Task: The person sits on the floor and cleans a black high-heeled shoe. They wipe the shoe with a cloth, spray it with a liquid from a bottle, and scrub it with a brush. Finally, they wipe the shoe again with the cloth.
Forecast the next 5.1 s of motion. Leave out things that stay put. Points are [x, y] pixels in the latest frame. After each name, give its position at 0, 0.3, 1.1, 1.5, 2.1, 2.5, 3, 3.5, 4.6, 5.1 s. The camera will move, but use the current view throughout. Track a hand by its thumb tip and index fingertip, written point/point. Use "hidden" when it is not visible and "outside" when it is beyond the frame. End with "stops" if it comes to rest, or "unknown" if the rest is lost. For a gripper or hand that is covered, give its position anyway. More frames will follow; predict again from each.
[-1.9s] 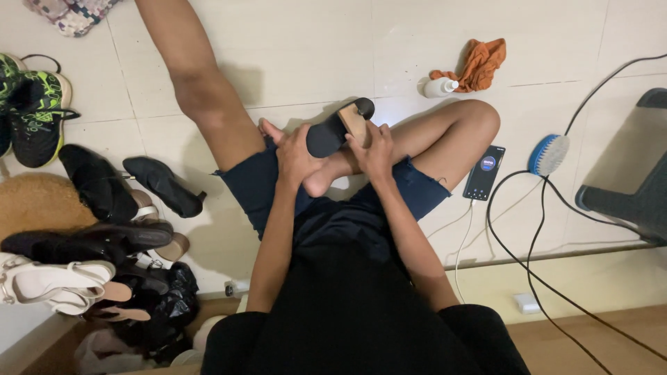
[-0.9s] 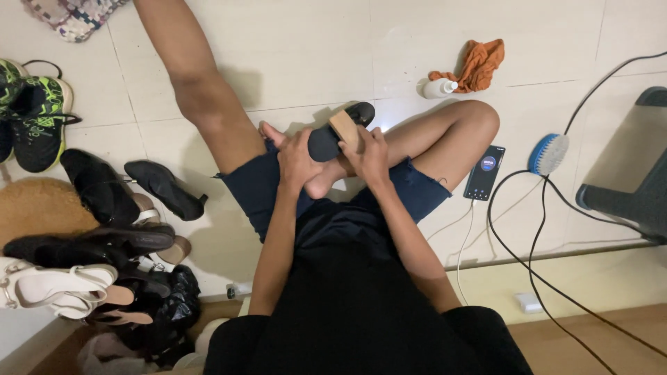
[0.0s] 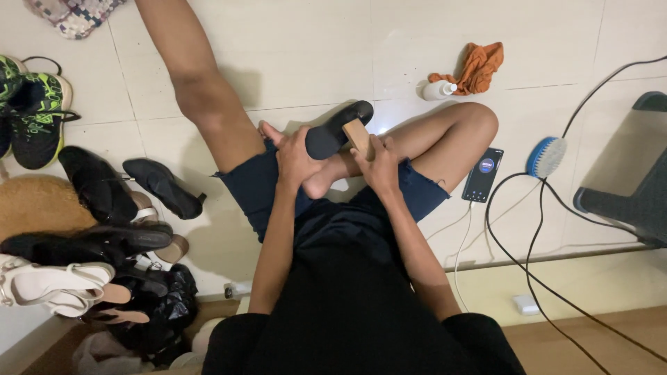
black high-heeled shoe: [338, 129] [336, 127] [336, 129] [336, 125] [342, 134] [336, 130] [324, 124] [331, 143] stops
wooden shoe brush: [359, 138] [354, 123] [357, 129] [378, 144] [355, 120] [358, 123] [376, 133] [343, 123] [345, 134] [344, 123]
left hand: [327, 158]/[312, 132] [329, 157]/[310, 133] [328, 155]/[310, 131] [332, 157]/[310, 130] [346, 167]/[325, 136] [352, 150]/[318, 125] [324, 160]/[304, 130] [331, 172]/[314, 140] [328, 174]/[310, 143] [331, 170]/[314, 138]
right hand: [352, 149]/[373, 135] [350, 140]/[369, 122] [353, 143]/[372, 125] [371, 158]/[403, 138] [357, 133]/[371, 119] [359, 140]/[373, 122] [378, 149]/[385, 127] [345, 138]/[349, 115] [347, 150]/[351, 127] [347, 139]/[352, 116]

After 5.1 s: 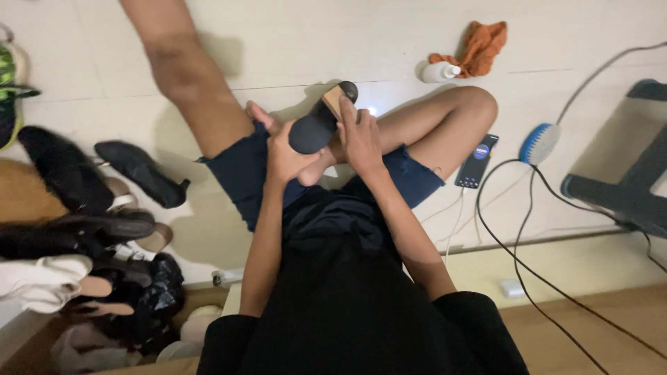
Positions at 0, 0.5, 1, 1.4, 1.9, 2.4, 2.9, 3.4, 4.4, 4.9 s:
black high-heeled shoe: [320, 120] [321, 115] [321, 115] [324, 112] [324, 114] [324, 114] [324, 112] [323, 110] [322, 109] [317, 101]
wooden shoe brush: [336, 103] [335, 91] [333, 91] [348, 113] [338, 101] [332, 95] [336, 101] [347, 114] [342, 116] [366, 109]
left hand: [322, 154]/[304, 119] [319, 150]/[302, 112] [317, 151]/[304, 112] [318, 150]/[303, 112] [320, 151]/[304, 112] [318, 149]/[303, 111] [319, 149]/[304, 113] [319, 148]/[304, 113] [319, 146]/[302, 112] [316, 137]/[295, 108]
right hand: [339, 121]/[344, 96] [333, 111]/[339, 87] [333, 112]/[339, 89] [351, 131]/[354, 107] [341, 122]/[346, 96] [337, 116]/[341, 88] [343, 119]/[346, 95] [353, 131]/[355, 106] [349, 130]/[352, 105] [367, 118]/[404, 92]

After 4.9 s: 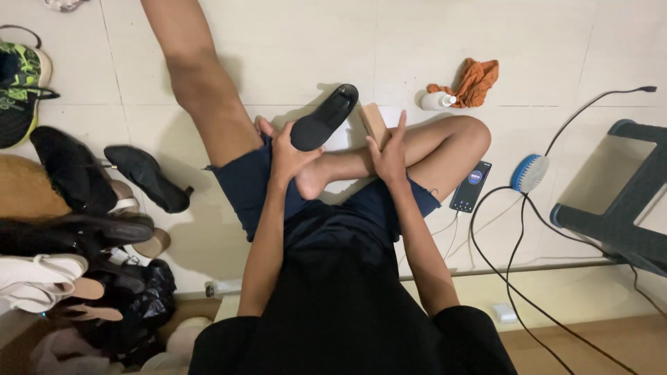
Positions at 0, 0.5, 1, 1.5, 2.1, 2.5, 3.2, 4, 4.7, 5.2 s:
wooden shoe brush: [374, 124] [363, 117] [367, 121] stops
orange cloth: [473, 82] [473, 82] [473, 82] [476, 84] [471, 80] [458, 106] [325, 102] [322, 133] [324, 96] [323, 101]
right hand: [370, 137]/[405, 114] [377, 121]/[387, 113] [440, 108]/[446, 113] [455, 98]/[481, 98] [458, 83]/[468, 73] [443, 118]/[466, 114] [337, 129]/[330, 90] [326, 153]/[334, 145] [334, 112]/[333, 88] [330, 121]/[325, 96]

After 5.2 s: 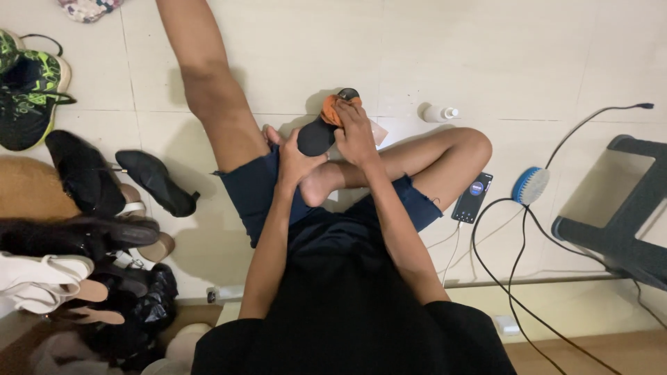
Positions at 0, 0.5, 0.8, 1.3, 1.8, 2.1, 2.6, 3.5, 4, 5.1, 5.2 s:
black high-heeled shoe: [324, 126] [328, 126] [328, 128] [337, 124] [328, 128] [329, 130] [333, 121] [336, 129] stops
orange cloth: [332, 109] [328, 122] [330, 104] [329, 131] [338, 115] [340, 119] [342, 166] [348, 120] [349, 123] [353, 131] [353, 129]
right hand: [339, 129]/[334, 105] [337, 132]/[329, 115] [332, 124]/[334, 94] [335, 149]/[332, 126] [338, 134]/[340, 107] [336, 135]/[337, 117] [354, 150]/[350, 152] [351, 143]/[349, 113] [356, 138]/[350, 109] [351, 134]/[346, 114] [350, 136]/[347, 111]

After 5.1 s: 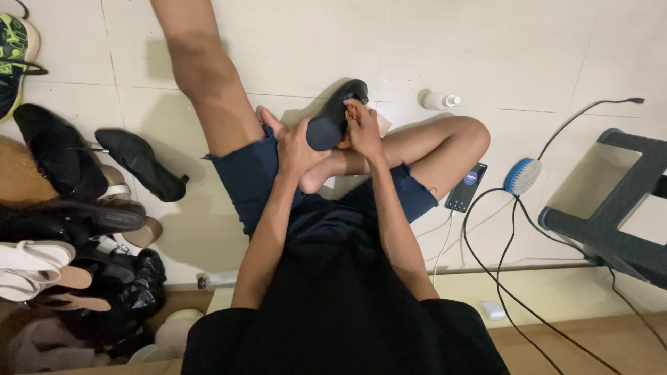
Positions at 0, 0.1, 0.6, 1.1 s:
orange cloth: [351, 117] [352, 115] [357, 137] [501, 118]
right hand: [350, 121]/[345, 98] [348, 122]/[346, 96] [361, 127]/[359, 114] [520, 107]/[532, 107]

